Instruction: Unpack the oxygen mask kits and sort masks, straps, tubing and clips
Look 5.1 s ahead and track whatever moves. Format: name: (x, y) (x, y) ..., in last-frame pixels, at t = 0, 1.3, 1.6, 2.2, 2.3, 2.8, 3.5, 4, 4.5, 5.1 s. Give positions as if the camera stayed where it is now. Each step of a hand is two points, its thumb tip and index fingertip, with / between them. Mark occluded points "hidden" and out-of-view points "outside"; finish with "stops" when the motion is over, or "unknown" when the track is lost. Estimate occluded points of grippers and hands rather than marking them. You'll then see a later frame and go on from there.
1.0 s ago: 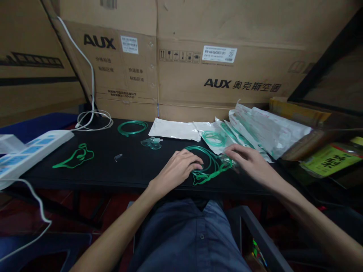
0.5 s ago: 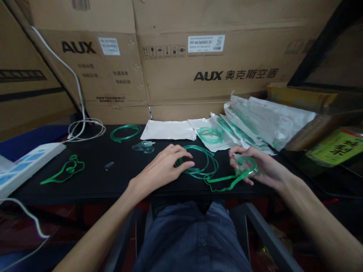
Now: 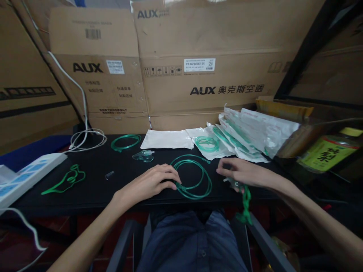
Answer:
coiled green tubing: (191, 177) (191, 185) (191, 185) (190, 185) (191, 184) (147, 125) (126, 141) stops
clear green oxygen mask: (237, 184) (224, 191) (220, 189) (218, 189) (217, 189) (226, 179) (222, 174) (195, 170) (189, 169) (191, 172)
green elastic strap: (246, 206) (231, 212) (228, 202) (228, 207) (226, 206) (231, 201) (223, 197) (193, 162) (184, 168) (185, 177)
left hand: (178, 187)/(181, 186) (184, 203)/(187, 194) (186, 193)/(186, 185) (177, 172)/(177, 166) (176, 169)/(179, 163) (131, 119)/(133, 125) (127, 125)/(119, 122) (191, 168)/(191, 160) (183, 164)/(181, 163) (187, 167)/(188, 171)
right hand: (215, 170)/(219, 174) (205, 182)/(212, 188) (200, 180)/(211, 185) (205, 178)/(208, 182) (203, 177)/(209, 181) (209, 158)/(214, 175) (214, 153)/(207, 164) (196, 160)/(194, 152) (190, 166)/(191, 163) (191, 168)/(189, 171)

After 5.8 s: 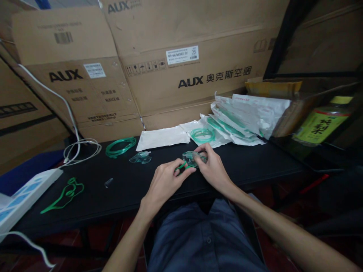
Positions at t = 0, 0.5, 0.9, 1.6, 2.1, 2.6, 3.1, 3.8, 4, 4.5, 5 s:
clear green oxygen mask: (193, 159) (186, 158) (191, 156) (190, 156) (189, 159) (183, 157) (182, 170) (188, 165) (190, 168) (194, 167) (193, 166)
green elastic strap: (181, 166) (176, 161) (187, 168) (73, 186) (85, 178) (74, 186) stops
left hand: (192, 169)/(187, 171) (182, 164)/(180, 169) (184, 174)/(181, 180) (67, 172)/(66, 180) (83, 163)/(80, 168) (183, 159)/(186, 166) (178, 159)/(179, 177) (182, 165)/(186, 164) (182, 167)/(185, 166) (183, 167)/(183, 171) (185, 169)/(187, 174)
right hand: (195, 155)/(195, 153) (187, 166)/(183, 150) (191, 165)/(190, 151) (187, 163)/(190, 153) (187, 165)/(188, 154) (186, 171)/(185, 151) (186, 176)/(178, 163) (186, 168)/(184, 163) (187, 171)/(182, 164) (191, 166)/(187, 166) (190, 166)/(183, 164)

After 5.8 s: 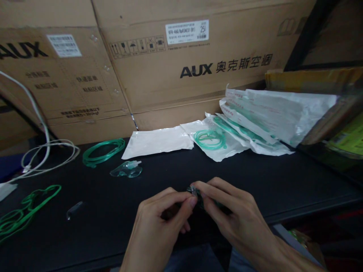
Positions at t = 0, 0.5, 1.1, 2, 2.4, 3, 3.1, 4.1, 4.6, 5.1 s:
clear green oxygen mask: (200, 198) (209, 203) (208, 198) (205, 197) (200, 201) (199, 202) (199, 200) (133, 166) stops
metal nose clip: (193, 192) (197, 191) (193, 196) (188, 194) (145, 200) (77, 211) (77, 210) hidden hidden hidden
left hand: (193, 200)/(199, 204) (193, 199)/(192, 205) (195, 204)/(197, 188) (189, 200)/(188, 188) (147, 205)/(146, 196) (78, 218)/(79, 193) (77, 221)/(76, 193) (120, 172)/(119, 160) (118, 173)/(120, 161) (114, 172)/(120, 162)
right hand: (201, 196)/(190, 191) (201, 195)/(195, 200) (201, 196)/(198, 189) (200, 201)/(196, 197) (200, 203)/(194, 196) (198, 204)/(192, 195) (198, 203)/(192, 192) (135, 172)/(130, 161) (136, 169)/(128, 160) (136, 170)/(129, 163)

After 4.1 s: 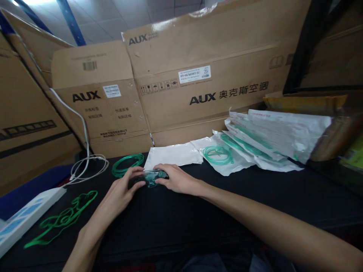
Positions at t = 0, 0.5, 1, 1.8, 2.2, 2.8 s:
left hand: (145, 181)/(143, 171) (143, 181)/(144, 172) (141, 180)/(144, 173) (140, 179)/(143, 177) (139, 179)/(140, 177) (136, 180)/(138, 178)
right hand: (155, 182)/(151, 172) (157, 179)/(150, 171) (157, 180)/(151, 174) (152, 184)/(146, 178) (154, 184)/(145, 176) (157, 182)/(148, 174)

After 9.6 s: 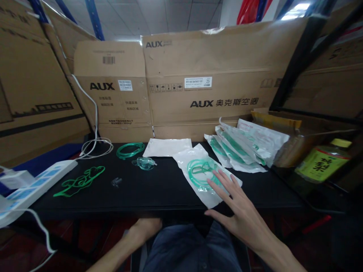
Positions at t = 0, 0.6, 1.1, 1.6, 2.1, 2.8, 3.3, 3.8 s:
white and clear kit pouch: (205, 175) (206, 174) (210, 168) (211, 156) (206, 154) (187, 147) (169, 144) (171, 148)
green tubing and mask bundle: (204, 173) (204, 173) (208, 167) (212, 157) (210, 156) (219, 176) (231, 180) (230, 181)
right hand: (214, 203)/(210, 182) (229, 188)/(226, 178) (230, 182)/(231, 177) (228, 173)/(228, 168) (222, 168)/(222, 166) (226, 180)/(228, 182) (236, 187)/(236, 186) (238, 185)/(237, 186)

